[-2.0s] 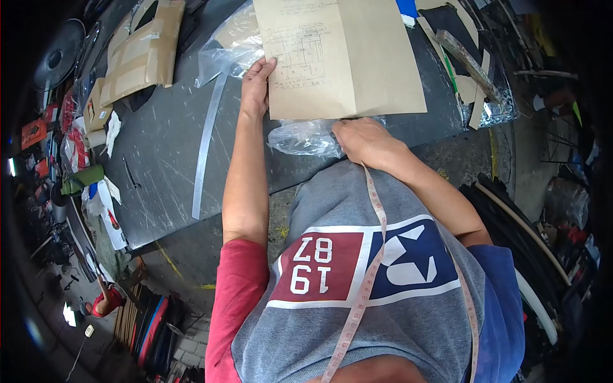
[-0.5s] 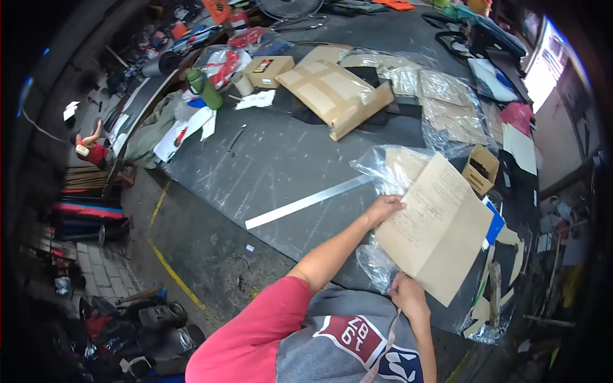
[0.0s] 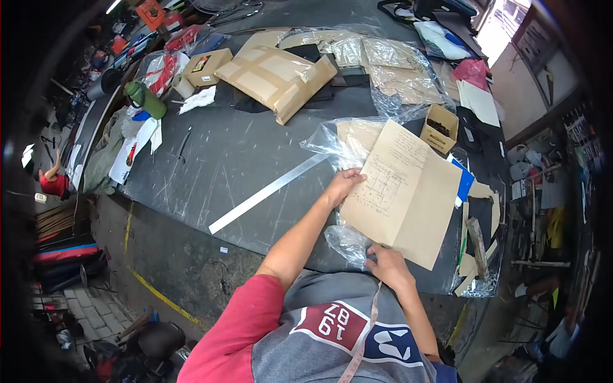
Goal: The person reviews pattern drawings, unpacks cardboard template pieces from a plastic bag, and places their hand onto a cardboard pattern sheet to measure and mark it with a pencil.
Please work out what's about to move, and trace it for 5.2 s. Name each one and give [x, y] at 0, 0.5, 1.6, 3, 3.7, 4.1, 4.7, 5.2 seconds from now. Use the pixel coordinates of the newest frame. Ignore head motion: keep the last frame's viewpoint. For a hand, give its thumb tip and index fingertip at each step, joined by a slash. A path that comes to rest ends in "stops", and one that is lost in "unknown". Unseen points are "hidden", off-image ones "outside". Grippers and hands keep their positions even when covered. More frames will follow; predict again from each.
folded brown sheet with pattern drawings: [402, 193] [402, 195] [403, 194] [406, 196] [409, 196] [407, 199] [460, 184] [451, 217]
clear plastic bag of templates: [347, 187] [339, 191] [358, 171] [358, 171] [358, 171] [358, 171] [383, 199] [380, 196]
right hand: [368, 262]/[372, 251] [371, 263]/[373, 256] [381, 237]/[395, 219] [371, 244]/[395, 220] unknown

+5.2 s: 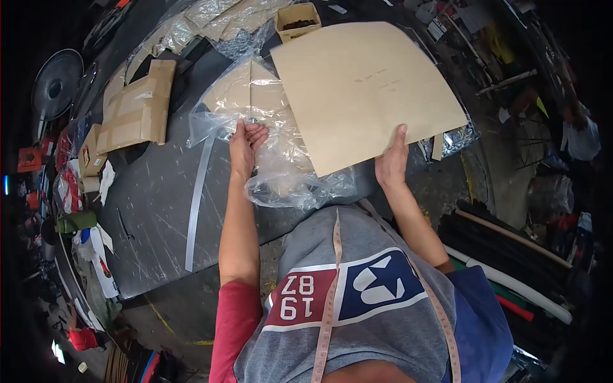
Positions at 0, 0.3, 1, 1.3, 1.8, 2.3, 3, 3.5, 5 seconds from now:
folded brown sheet with pattern drawings: [364, 94] [367, 100] [408, 60] [424, 6] outside outside outside outside [358, 32]
clear plastic bag of templates: [268, 134] [274, 134] [276, 131] [277, 129] [271, 126] [271, 122] [285, 128] [285, 128] [264, 129]
small open cardboard box of black parts: [298, 22] [298, 22] [298, 22] [298, 22] [298, 22] [298, 22] [300, 22] [313, 16] [306, 22]
left hand: [238, 121]/[256, 127] [239, 121]/[257, 127] [245, 122]/[261, 128] [244, 122]/[261, 129] [244, 122]/[261, 129] [258, 128]/[262, 134] [304, 37]/[299, 27] [312, 36]/[306, 27] [330, 177]/[324, 137]
right hand: [404, 125]/[390, 116] [393, 127]/[386, 121] [426, 112]/[421, 106] [428, 46]/[432, 26] [372, 26]/[364, 13] [381, 16]/[380, 3] [376, 26]/[361, 17] [363, 32]/[358, 20] [311, 184]/[303, 166]

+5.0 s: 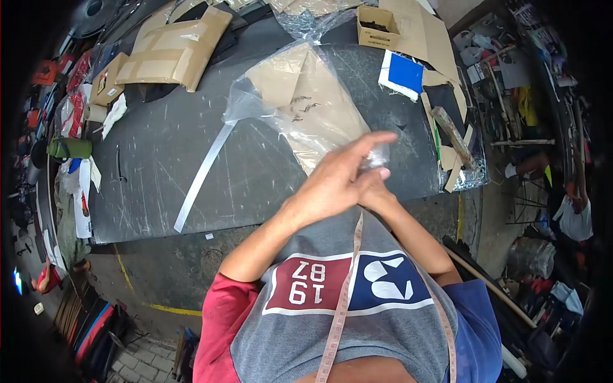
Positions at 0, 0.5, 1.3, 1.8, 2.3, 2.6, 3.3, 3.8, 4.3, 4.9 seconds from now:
clear plastic bag of templates: [306, 110] [364, 93] [349, 109] [350, 106] [345, 108] [343, 111] [343, 98] [344, 90] [344, 90] [353, 89]
large cardboard pattern sheet with punched marks: hidden hidden hidden hidden hidden hidden hidden hidden [349, 100] [383, 123]
left hand: [387, 174]/[392, 137] [405, 203]/[423, 174] [347, 148]/[327, 119] [340, 143]/[344, 131] [341, 158]/[348, 156] [352, 173]/[356, 166] [339, 160]/[337, 153] [344, 138]/[349, 131] [360, 134]/[358, 123] [359, 123]/[376, 96]
right hand: [339, 177]/[335, 158] [381, 134]/[376, 122] [401, 156]/[391, 144] [381, 157]/[373, 151] [389, 147]/[380, 144] [392, 137]/[380, 136] [391, 138]/[388, 135] [392, 126]/[392, 124] [384, 119]/[376, 120] [420, 146]/[416, 125]

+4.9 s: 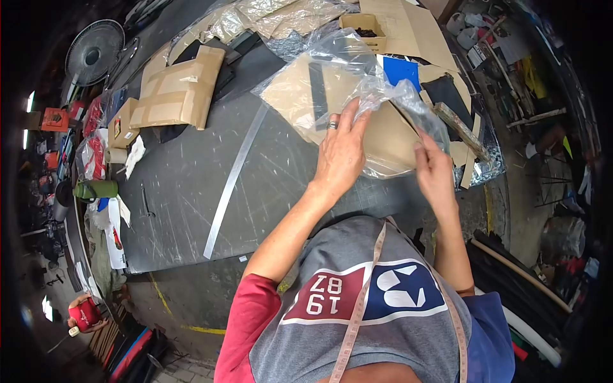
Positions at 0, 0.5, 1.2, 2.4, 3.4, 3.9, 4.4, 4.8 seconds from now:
clear plastic bag of templates: [345, 105] [340, 106] [342, 146] [419, 132] [419, 132] [419, 132] [374, 132] [365, 125]
large cardboard pattern sheet with punched marks: [378, 134] [448, 155] [390, 113] [337, 132] [332, 126] [328, 123] [317, 74] [317, 30]
left hand: [353, 140]/[364, 110] [372, 160]/[386, 132] [372, 187]/[378, 166] [352, 178]/[344, 168] [282, 190]/[281, 185] [278, 186]/[277, 180] [263, 119]/[260, 112] [283, 57]/[279, 52]
right hand: [419, 151]/[412, 130] [509, 167]/[503, 153] [474, 149]/[464, 146] [369, 193]/[382, 154] [401, 156]/[404, 148] [399, 154]/[403, 144] [376, 177]/[377, 162] [373, 205]/[363, 180]

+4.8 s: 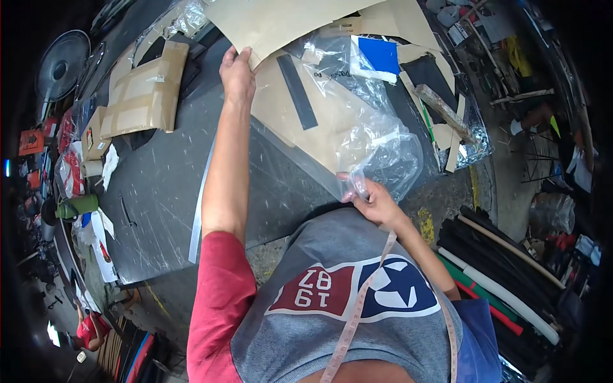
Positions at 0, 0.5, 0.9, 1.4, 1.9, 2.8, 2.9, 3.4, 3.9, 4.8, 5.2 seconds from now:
clear plastic bag of templates: [340, 115] [326, 109] [323, 115] [326, 116] [328, 120] [332, 124] [334, 126] [328, 125] [323, 114] [308, 102] [312, 108]
cardboard template with long slot: [306, 103] [306, 103] [298, 106] [302, 113] [308, 117] [334, 127] [338, 129] [319, 134] [321, 130] [338, 149] [338, 149]
left hand: [247, 46]/[243, 42] [345, 162]/[342, 136] [344, 177]/[341, 163] [303, 159]/[295, 149] [257, 109]/[240, 96] stops
right hand: [353, 198]/[342, 173] [349, 194]/[337, 166] [312, 125]/[317, 112] [331, 120]/[336, 109] [348, 120]/[356, 108] [395, 138]/[398, 123] [401, 144]/[402, 131] [344, 155]/[342, 135] [321, 118]/[321, 96] [290, 79]/[287, 69] [285, 86]/[289, 74]

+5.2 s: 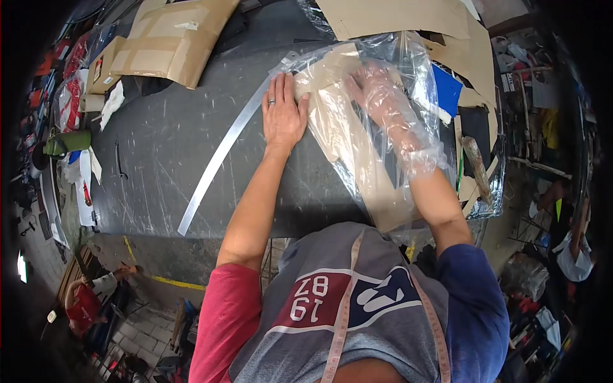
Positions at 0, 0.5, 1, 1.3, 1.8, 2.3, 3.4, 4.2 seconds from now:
clear plastic bag of templates: [369, 124] [377, 138] [378, 134] [374, 140] [378, 143] [378, 147] [372, 144] [371, 142]
left hand: [305, 96]/[288, 75] [300, 96]/[291, 77] [297, 96]/[294, 86] [290, 92]/[289, 91] stops
right hand: [347, 86]/[353, 74] [369, 115]/[370, 108] [348, 87]/[354, 77] [351, 114]/[348, 109] [353, 111]/[345, 104] [348, 112]/[347, 106] [347, 92]/[352, 75] [333, 107]/[334, 97]

